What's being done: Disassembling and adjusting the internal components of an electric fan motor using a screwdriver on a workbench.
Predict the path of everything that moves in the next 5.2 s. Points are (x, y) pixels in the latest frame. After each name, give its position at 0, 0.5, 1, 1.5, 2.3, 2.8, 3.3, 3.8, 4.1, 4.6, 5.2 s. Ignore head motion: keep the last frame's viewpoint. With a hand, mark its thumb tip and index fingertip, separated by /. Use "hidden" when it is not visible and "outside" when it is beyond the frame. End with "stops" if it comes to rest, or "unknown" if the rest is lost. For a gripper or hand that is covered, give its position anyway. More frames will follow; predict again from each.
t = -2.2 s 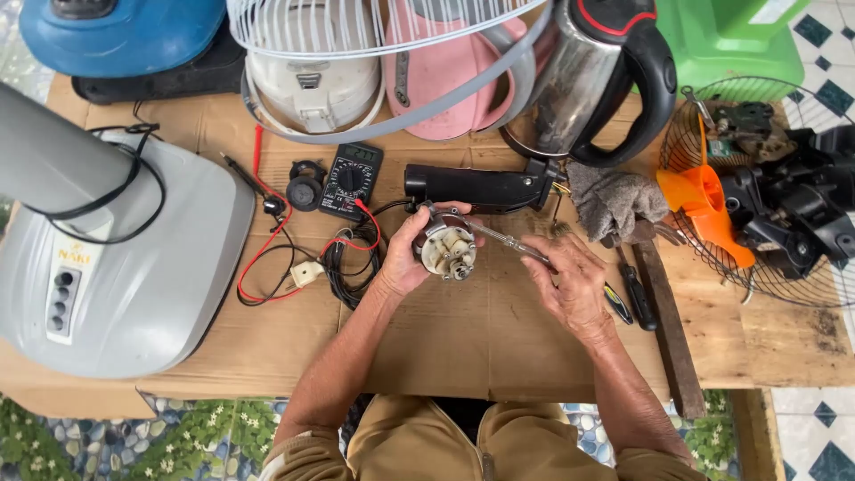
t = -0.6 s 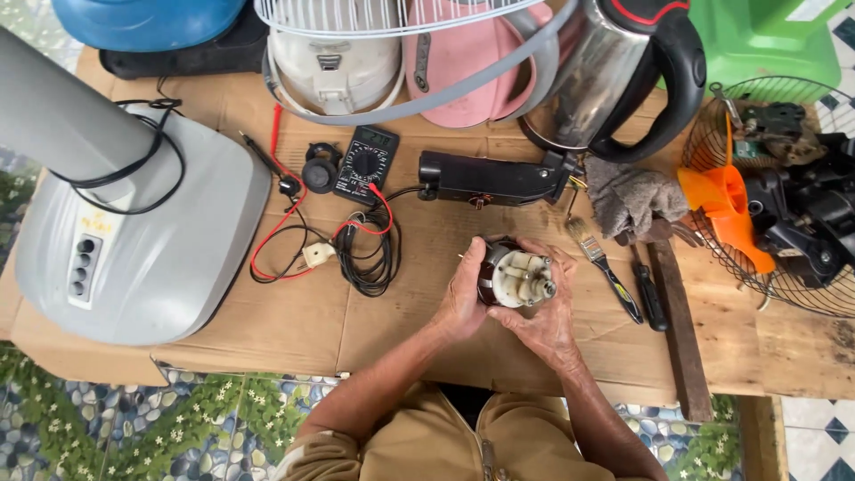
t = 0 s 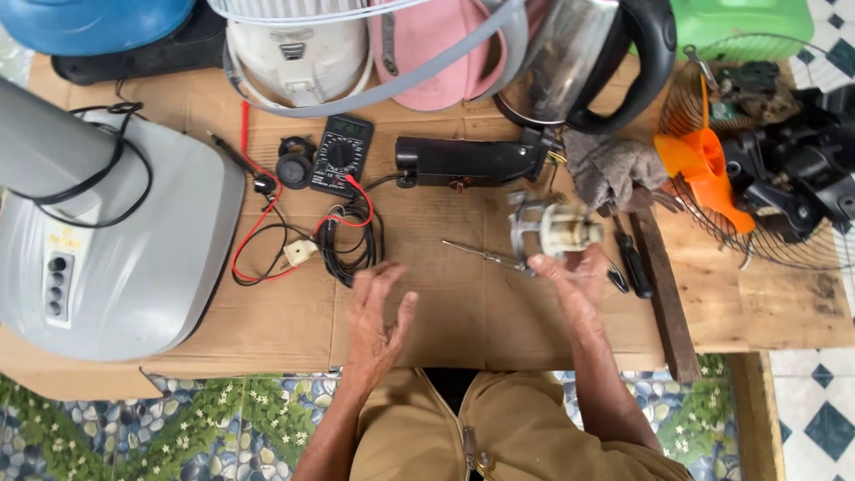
small motor with white plastic cap: (550, 230) (549, 240) (511, 222) (531, 216) (512, 206) stops
left hand: (408, 291)/(408, 265) (391, 280)/(375, 256) (395, 278)/(380, 254) (393, 273)/(380, 254) (391, 270)/(381, 253) (388, 268)/(381, 254) (389, 267)/(380, 250) (384, 271)/(377, 257) (343, 216)/(324, 194) (294, 117)/(304, 106) (292, 129)/(308, 138)
right hand: (527, 246)/(557, 228) (527, 265)/(572, 230) (501, 247)/(524, 195) (520, 250)/(545, 193) (500, 239)/(525, 183) (508, 240)/(533, 171) (503, 246)/(532, 170) (501, 251)/(535, 172) (517, 248)/(551, 171) (538, 220)/(541, 175) (447, 5)/outside

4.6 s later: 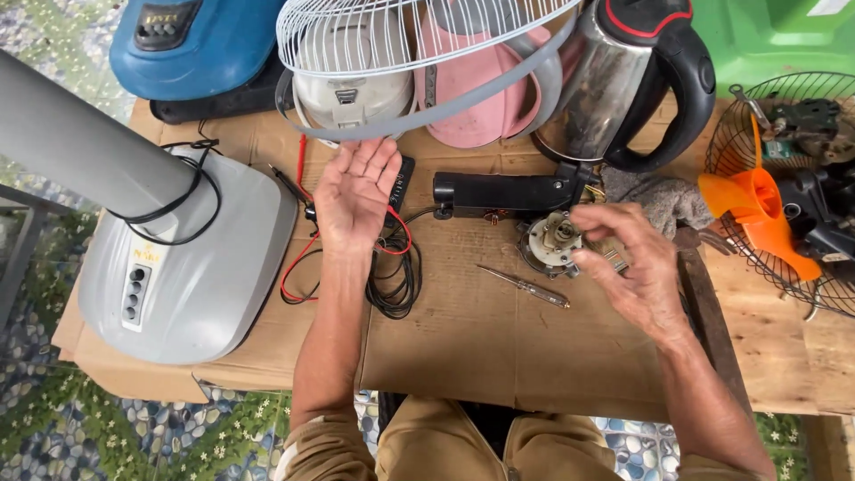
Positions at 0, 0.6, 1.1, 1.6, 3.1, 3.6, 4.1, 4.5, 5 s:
grey NAKI fan with exposed motor: (94, 154) (94, 154) (94, 154) (94, 154) hidden (108, 159) (203, 165) (258, 195) (269, 247)
left hand: (346, 153)/(355, 144) (344, 164)/(357, 171) (379, 170)/(405, 171) (400, 176)/(405, 166) unknown
right hand: (571, 255)/(576, 211) (486, 57)/outside (460, 1)/outside (451, 23)/(412, 8) (493, 173)/(476, 128) (519, 220)/(539, 125) unknown

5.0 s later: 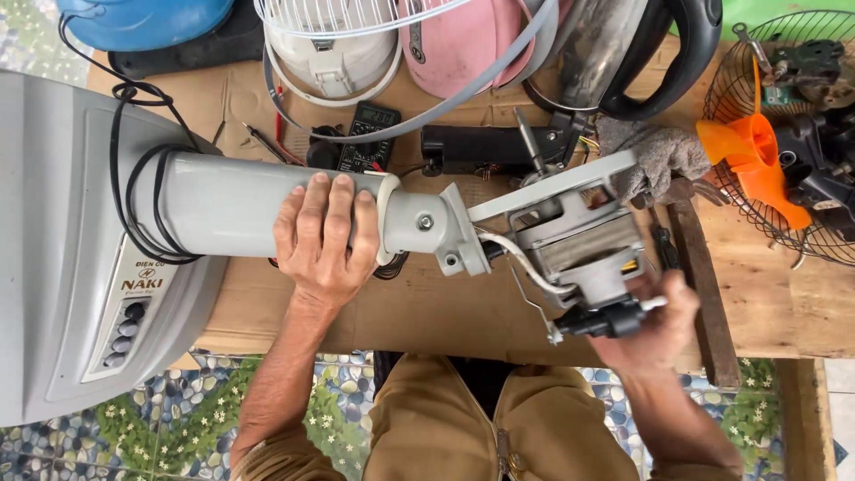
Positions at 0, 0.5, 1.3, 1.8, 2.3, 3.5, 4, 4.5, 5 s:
small motor with white plastic cap: (552, 195) (552, 195) (552, 195) (552, 195) (552, 195) (552, 195) (557, 186) (572, 193) (587, 208)
grey NAKI fan with exposed motor: (254, 207) (259, 220) (260, 217) (268, 215) (270, 193) (273, 217) stops
left hand: (354, 199)/(367, 197) (363, 215)/(367, 202) (367, 209)/(372, 194) (365, 205)/(381, 177) (371, 214)/(383, 169) (389, 249)/(385, 182) (393, 235)/(386, 181) stops
right hand: (673, 267)/(602, 234) (568, 253)/(545, 250) (549, 238)/(540, 242) (553, 217)/(534, 221) (561, 257)/(549, 228) (583, 244)/(602, 210) (550, 225)/(587, 153) (584, 222)/(607, 158) (596, 239)/(608, 187)

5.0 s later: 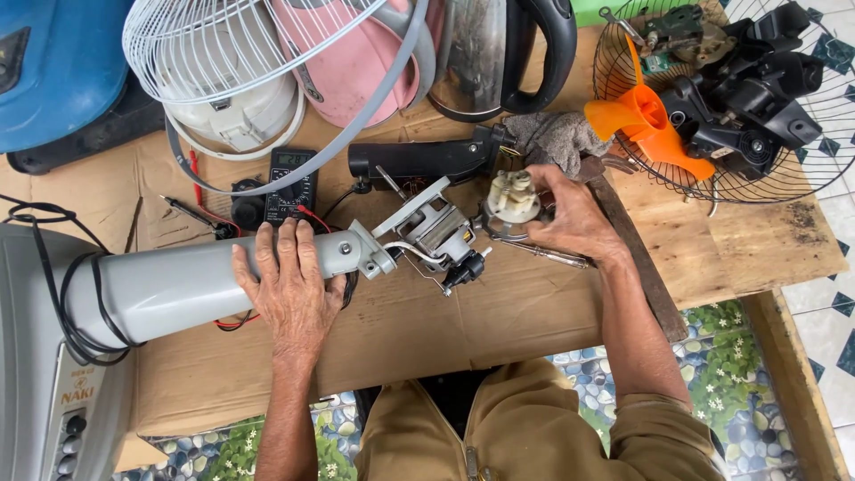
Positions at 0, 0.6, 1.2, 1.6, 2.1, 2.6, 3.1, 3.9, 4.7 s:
small motor with white plastic cap: (512, 202) (693, 131) (716, 105) (683, 144) (590, 150) (585, 150) (555, 186) (508, 141) (587, 152)
grey NAKI fan with exposed motor: (187, 287) (192, 285) (198, 282) (199, 279) (197, 282) (198, 283) (212, 274) stops
grey cleaning rag: (553, 138) (553, 138) (553, 138) (553, 138) (553, 138) (553, 138) (553, 138) (566, 134) (757, 222)
left hand: (326, 268)/(303, 223) (345, 259)/(304, 223) (346, 258)/(307, 223) (351, 264)/(307, 223) (336, 266)/(310, 220) (357, 285)/(322, 221) (571, 252)/(538, 140) (548, 178)/(504, 120) (616, 186)/(573, 144)
right hand: (523, 230)/(522, 178) (677, 156)/(735, 123) (699, 130)/(754, 94) (667, 174)/(730, 134) (584, 173)/(621, 131) (576, 173)/(614, 132) (564, 223)/(589, 147) (547, 164)/(554, 113) (743, 248)/(756, 221)

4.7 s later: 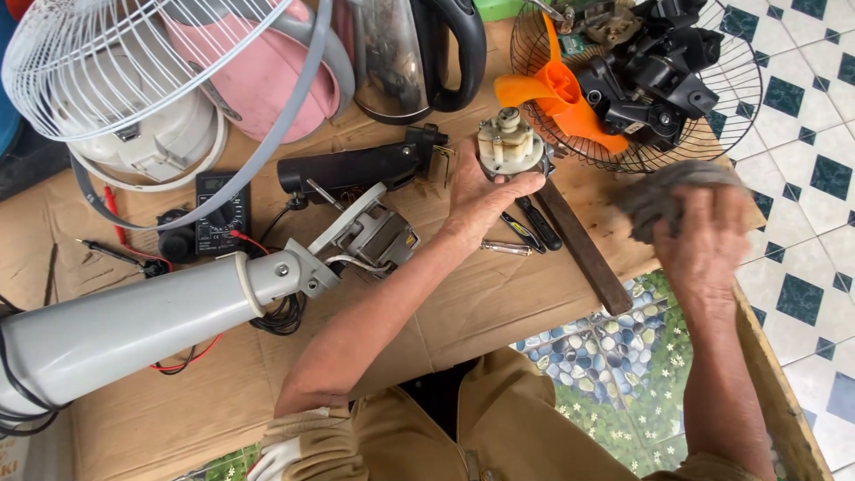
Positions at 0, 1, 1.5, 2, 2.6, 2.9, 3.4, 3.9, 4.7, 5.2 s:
small motor with white plastic cap: (510, 147) (494, 115) (495, 134) stops
slim clear-handled tester screwdriver: (502, 246) (502, 246) (502, 246) (502, 246) (502, 246) (502, 246) (470, 244) (455, 245) (427, 262) (424, 258)
grey NAKI fan with exposed motor: (134, 323) (134, 323) (134, 323) (109, 330) (110, 333) (110, 336) (118, 333) (114, 338) stops
grey cleaning rag: (675, 195) (637, 212) stops
steel kettle with black handle: (398, 56) (398, 56) (398, 56) (400, 51) (407, 39) (382, 64) stops
left hand: (541, 178)/(498, 140) (532, 208)/(503, 153) (389, 285)/(387, 258) (299, 299)/(288, 282) (287, 283)/(276, 268) (304, 290)/(283, 265) (309, 301)/(282, 261) (324, 294)/(282, 264) stops
right hand: (670, 220)/(676, 193) (497, 127)/(507, 78) (519, 144)/(504, 102) (469, 32)/outside outside (469, 45)/outside (486, 258)/(486, 240) (477, 254)/(470, 239) (440, 267)/(439, 259) (443, 266)/(446, 254)

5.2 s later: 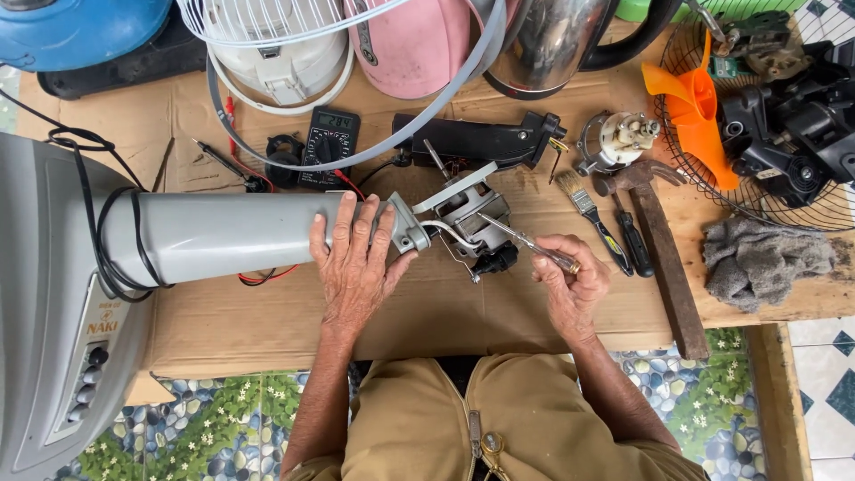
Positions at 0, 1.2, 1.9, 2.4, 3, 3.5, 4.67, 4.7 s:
slim clear-handled tester screwdriver: (528, 242) (527, 225) (514, 199) (537, 199) (554, 194) (501, 203) (465, 199) (466, 199)
left hand: (418, 248)/(391, 210) (417, 250)/(392, 212) (418, 249)/(393, 210) (417, 249)/(392, 210) (382, 269)/(347, 251) (348, 273)/(312, 270) (328, 240)/(306, 233) (328, 240)/(305, 231)
right hand: (540, 256)/(544, 245) (548, 220)/(544, 219) (521, 184)/(517, 187) (552, 179)/(545, 184) (572, 177)/(566, 182) (506, 188)/(503, 188) (460, 202)/(465, 188) (459, 202)/(465, 187)

